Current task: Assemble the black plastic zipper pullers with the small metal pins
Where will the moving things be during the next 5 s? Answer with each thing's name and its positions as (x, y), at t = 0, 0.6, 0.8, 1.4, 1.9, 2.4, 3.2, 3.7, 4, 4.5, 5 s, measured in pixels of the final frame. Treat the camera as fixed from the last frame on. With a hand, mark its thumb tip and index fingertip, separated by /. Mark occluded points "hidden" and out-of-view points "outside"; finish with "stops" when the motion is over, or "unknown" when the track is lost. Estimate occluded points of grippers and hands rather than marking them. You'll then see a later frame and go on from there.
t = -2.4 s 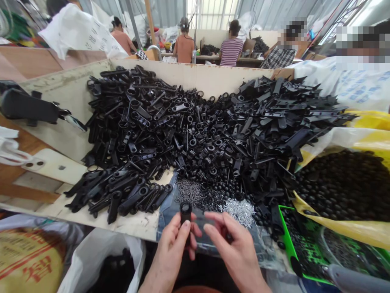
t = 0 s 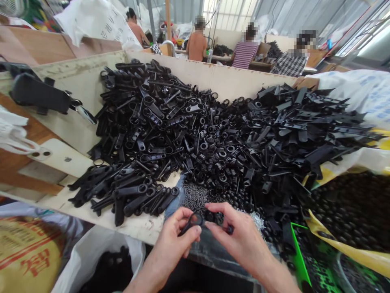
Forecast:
black plastic puller with ring end: (190, 225) (200, 237) (199, 240) (202, 263) (203, 270) (200, 259) (200, 257) (198, 254) (198, 255) (196, 242) (194, 243)
small black plastic ring insert: (210, 216) (205, 232) (203, 235) hidden hidden hidden hidden hidden hidden hidden hidden
thin metal pin: hidden hidden hidden hidden hidden hidden (210, 257) (206, 268) (204, 265) hidden hidden
left hand: (201, 223)/(197, 218) (202, 247)/(201, 224) (202, 251)/(202, 227) (199, 278)/(212, 254) (206, 290)/(215, 276) (205, 270)/(211, 266) (206, 268)/(210, 257) (203, 267)/(208, 263) (203, 271)/(207, 265) (205, 241)/(209, 234) (199, 247)/(201, 232)
right hand: (208, 221)/(205, 210) (207, 240)/(205, 226) (208, 243)/(205, 233) (213, 274)/(207, 258) (213, 279)/(209, 267) (208, 262)/(202, 254) (208, 260)/(199, 244) (209, 258)/(197, 242) (206, 257)/(196, 246) (204, 237)/(193, 230) (204, 241)/(191, 227)

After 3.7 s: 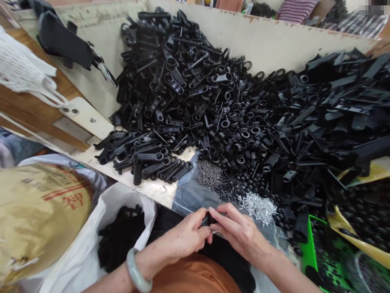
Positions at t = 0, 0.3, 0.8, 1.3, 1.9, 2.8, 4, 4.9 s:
black plastic puller with ring end: (207, 220) (207, 220) (208, 209) (206, 209) (199, 207) (200, 216) (181, 199) (190, 188)
left hand: (211, 230)/(215, 229) (210, 233)/(215, 230) (217, 209)/(220, 205) (210, 213)/(212, 202) (208, 214)/(204, 205) (214, 223)/(206, 212) (194, 203)/(192, 194) (198, 187)/(194, 193)
right hand: (218, 224)/(208, 210) (215, 223)/(206, 213) (216, 206)/(205, 199) (218, 208)/(205, 195) (211, 201)/(198, 191) (208, 213)/(196, 200) (219, 211)/(210, 201) (231, 199)/(225, 204)

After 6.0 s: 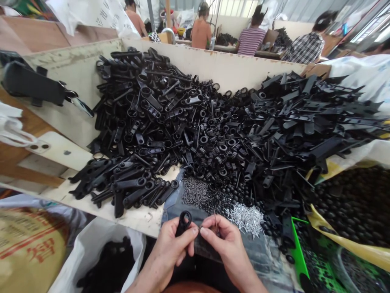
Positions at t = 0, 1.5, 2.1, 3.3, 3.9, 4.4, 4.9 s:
black plastic puller with ring end: (182, 225) (182, 233) (182, 233) (197, 238) (194, 232) (189, 225) (189, 228)
thin metal pin: (216, 221) (216, 234) (218, 234) hidden (202, 249) hidden hidden
left hand: (201, 225)/(197, 232) (198, 231)/(194, 233) (201, 231)/(197, 235) (211, 255)/(210, 240) (199, 235)/(204, 235) (196, 226)/(197, 221) (196, 226)/(197, 227)
right hand: (201, 227)/(202, 229) (202, 234)/(198, 236) (203, 235)/(201, 239) (205, 238)/(202, 237) (207, 241)/(196, 234) (214, 239)/(200, 228) (207, 243)/(192, 231)

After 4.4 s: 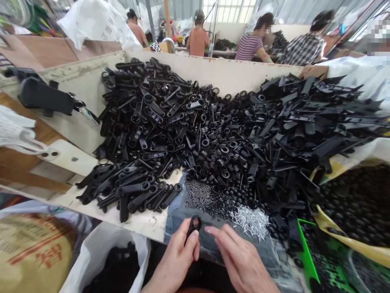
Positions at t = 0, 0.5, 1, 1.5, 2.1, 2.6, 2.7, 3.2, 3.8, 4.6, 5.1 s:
black plastic puller with ring end: (193, 229) (193, 232) (195, 233) (177, 211) (189, 224) (197, 229) (198, 230) (200, 230) (202, 227) (203, 234) (203, 233)
flat black plastic cover piece: hidden hidden hidden (190, 161) (203, 209) (201, 236) (202, 239) (202, 234) hidden hidden hidden
thin metal pin: hidden hidden hidden (189, 161) (209, 214) (203, 249) (205, 254) hidden hidden (219, 230) (219, 229)
left hand: (200, 229)/(201, 224) (201, 229)/(202, 231) (204, 234)/(202, 230) (187, 207)/(185, 206) (188, 208)/(199, 214) (198, 217)/(200, 209) (199, 217)/(199, 209) (201, 220)/(206, 218) (202, 232)/(199, 211) (203, 242)/(203, 225) (205, 244)/(203, 220)
right hand: (219, 242)/(204, 231) (212, 247)/(196, 235) (214, 251)/(204, 241) (190, 160)/(193, 163) (208, 204)/(201, 207) (207, 247)/(198, 227) (209, 249)/(200, 229) (213, 251)/(202, 240) (207, 237)/(206, 231) (202, 238)/(198, 245) (198, 236)/(193, 235)

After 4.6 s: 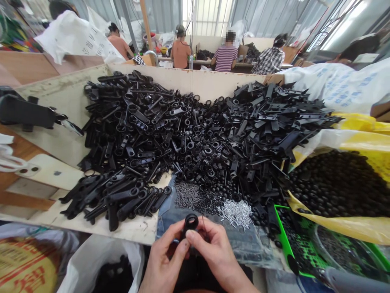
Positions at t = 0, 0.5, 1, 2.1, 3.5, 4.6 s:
black plastic puller with ring end: (190, 230) (190, 228) (191, 230) (194, 239) (137, 206) (148, 207)
black plastic puller with ring end: hidden hidden hidden hidden (183, 177) (181, 209)
thin metal pin: (204, 223) (204, 223) (204, 223) hidden (183, 174) hidden
left hand: (190, 236)/(190, 221) (192, 238)/(191, 217) (195, 238)/(193, 215) (195, 251)/(193, 215) (138, 213)/(148, 198) (179, 196)/(189, 192)
right hand: (187, 232)/(186, 240) (185, 231)/(181, 232) (187, 233)/(187, 238) (188, 241)/(190, 249) (183, 178)/(180, 174) (183, 195)/(186, 214)

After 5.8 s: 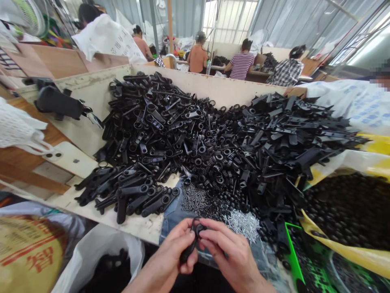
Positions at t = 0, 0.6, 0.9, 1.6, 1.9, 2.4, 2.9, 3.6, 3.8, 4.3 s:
black plastic puller with ring end: (191, 243) (198, 257) (198, 256) (191, 261) (191, 246) (188, 247) (189, 251) (193, 210) (195, 211) (180, 222)
small black plastic ring insert: (200, 231) (207, 241) (204, 245) hidden hidden hidden hidden hidden hidden hidden
thin metal pin: hidden hidden hidden hidden (215, 236) hidden hidden hidden hidden (208, 224)
left hand: (199, 229)/(201, 227) (208, 246)/(211, 242) (207, 251)/(209, 246) (195, 260)/(202, 254) (188, 251)/(188, 225) (196, 252)/(187, 235) (197, 251)/(191, 238) (194, 212)/(194, 209) (194, 212)/(196, 214) (197, 224)/(189, 228)
right hand: (207, 237)/(198, 237) (213, 247)/(207, 229) (213, 251)/(203, 236) (202, 259)/(194, 247) (198, 239)/(190, 235) (198, 234)/(187, 226) (197, 242)/(189, 228) (215, 222)/(211, 227) (217, 220)/(213, 226) (210, 219)/(206, 222)

